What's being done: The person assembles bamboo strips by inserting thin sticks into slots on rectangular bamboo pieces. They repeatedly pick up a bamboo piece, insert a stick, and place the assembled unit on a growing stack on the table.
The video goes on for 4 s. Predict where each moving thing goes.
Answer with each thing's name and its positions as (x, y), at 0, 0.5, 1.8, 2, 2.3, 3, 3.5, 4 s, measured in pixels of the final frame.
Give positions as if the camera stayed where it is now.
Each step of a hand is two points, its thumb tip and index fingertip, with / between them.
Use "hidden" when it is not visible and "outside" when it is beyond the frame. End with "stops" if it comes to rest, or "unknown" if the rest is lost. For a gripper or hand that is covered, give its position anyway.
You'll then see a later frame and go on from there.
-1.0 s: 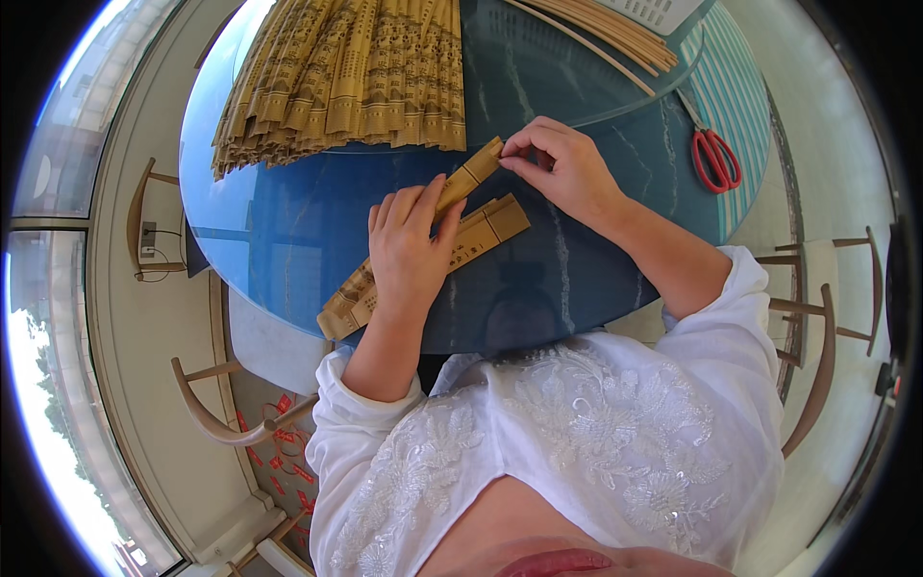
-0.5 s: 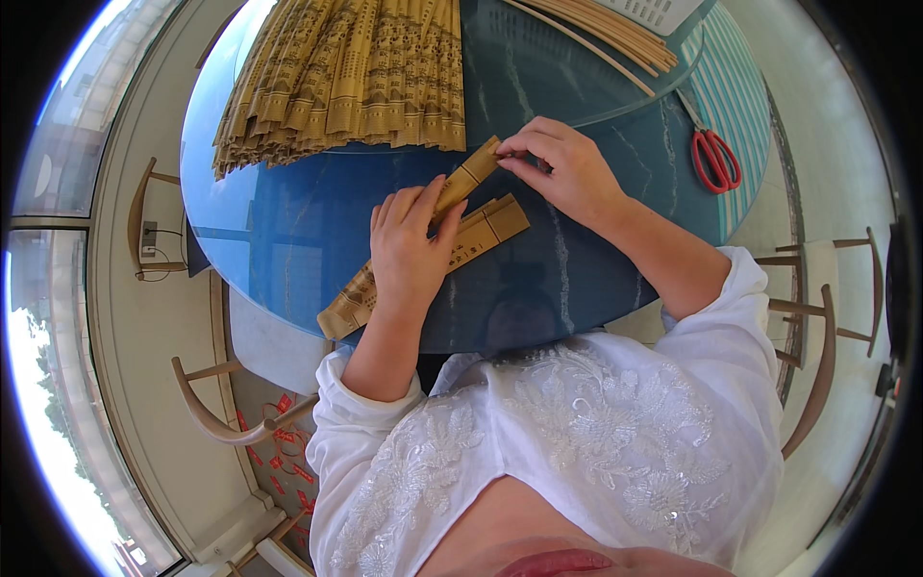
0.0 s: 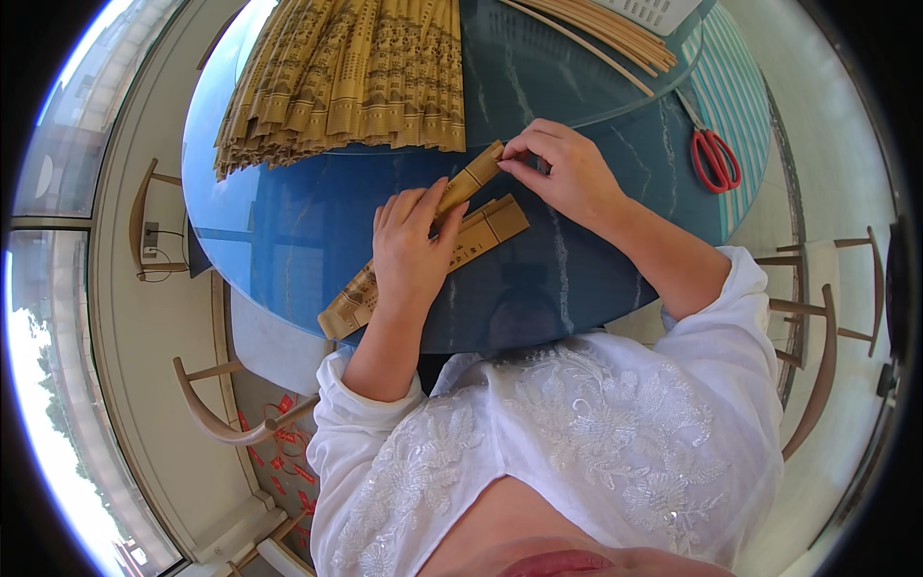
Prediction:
printed rectangular bamboo piece: (420, 222) (421, 222) (420, 228) (438, 196) (489, 134) (300, 52) (302, 52) (286, 73)
left hand: (459, 209)/(444, 182) (460, 209)/(446, 182) (469, 216)/(461, 179) (456, 205)/(441, 169) (420, 201)/(416, 168) (303, 82)/(293, 56) (321, 92)/(310, 71) (409, 215)/(399, 173)
right hand: (507, 165)/(512, 157) (511, 162)/(516, 154) (510, 158)/(496, 164) (535, 114)/(518, 118) (611, 52)/(599, 53) (589, 54)/(574, 46) (602, 74)/(608, 56) (610, 71)/(617, 69)

